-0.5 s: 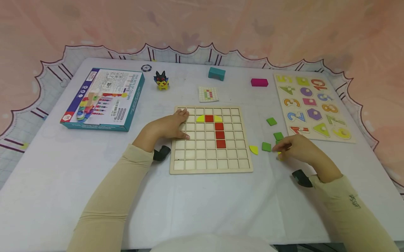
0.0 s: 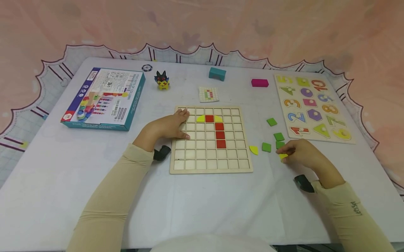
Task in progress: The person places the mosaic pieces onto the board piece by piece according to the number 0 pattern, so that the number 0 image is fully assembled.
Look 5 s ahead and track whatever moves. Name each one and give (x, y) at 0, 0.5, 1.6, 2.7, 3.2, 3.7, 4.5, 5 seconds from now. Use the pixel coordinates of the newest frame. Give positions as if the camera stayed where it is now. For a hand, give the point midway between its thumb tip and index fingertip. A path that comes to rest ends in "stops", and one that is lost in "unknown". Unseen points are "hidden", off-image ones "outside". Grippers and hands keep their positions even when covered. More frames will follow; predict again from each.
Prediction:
yellow quarter-circle tile: (283, 156) (280, 156) (249, 149) (221, 153) stops
right hand: (273, 157) (272, 157) (247, 145) (216, 152) (219, 148) (246, 141) (260, 146) (261, 146)

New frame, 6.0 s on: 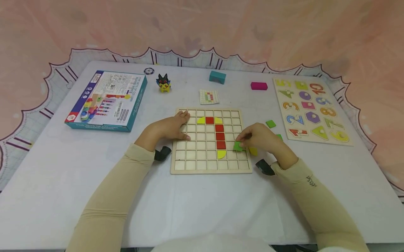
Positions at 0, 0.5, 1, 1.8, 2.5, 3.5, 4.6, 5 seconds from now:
green square tile: (239, 146) (215, 151) (211, 154) stops
yellow quarter-circle tile: (253, 150) (253, 150) (253, 150) (253, 150) (253, 150) (253, 150) (240, 144) (214, 149)
right hand: (234, 143) (210, 149) (206, 153) (216, 144) (246, 144) (248, 152) (236, 142) (210, 147)

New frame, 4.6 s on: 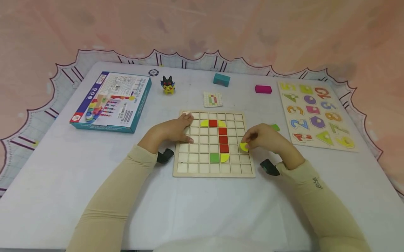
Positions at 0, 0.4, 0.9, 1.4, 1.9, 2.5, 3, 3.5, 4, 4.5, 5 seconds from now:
yellow quarter-circle tile: (244, 147) (217, 151) (204, 155) stops
green square tile: (282, 142) (282, 142) (282, 142) (282, 142) (282, 142) (282, 142) (282, 142) (282, 142) (280, 142) (273, 141) (253, 135)
right hand: (239, 145) (213, 149) (199, 153) (200, 156) (201, 154) (226, 141) (262, 136) (275, 140) (274, 142) (268, 138) (249, 132)

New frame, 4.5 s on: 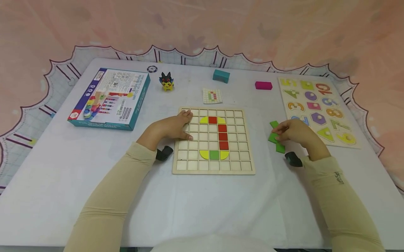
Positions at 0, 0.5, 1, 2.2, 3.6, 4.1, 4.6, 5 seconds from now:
green square tile: (273, 138) (253, 132) (218, 128) (203, 128) stops
green square tile: (275, 124) (275, 124) (275, 124) (275, 124) (275, 125) (275, 125) (274, 126) (262, 126)
right hand: (269, 135) (249, 130) (215, 126) (199, 125) (268, 122) (267, 125) (268, 125) (259, 123)

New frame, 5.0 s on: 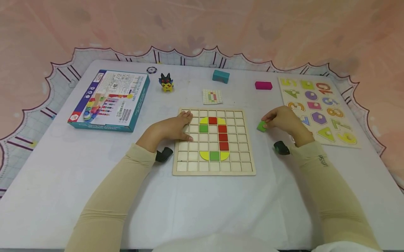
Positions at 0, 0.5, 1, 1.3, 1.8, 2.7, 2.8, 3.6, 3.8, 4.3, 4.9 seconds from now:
green square tile: (262, 126) (233, 130) (209, 136) (204, 136) stops
right hand: (258, 124) (228, 127) (204, 133) (198, 133) (197, 135) (215, 135) (221, 135) (269, 142) (271, 145) (271, 148) (268, 144)

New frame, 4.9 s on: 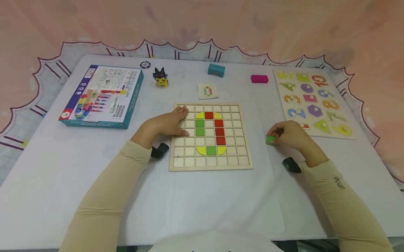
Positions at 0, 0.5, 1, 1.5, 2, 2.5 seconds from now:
green square tile: (271, 140) (251, 135) (213, 134) (200, 140) stops
right hand: (265, 139) (247, 133) (209, 133) (195, 138) (195, 140) (207, 133)

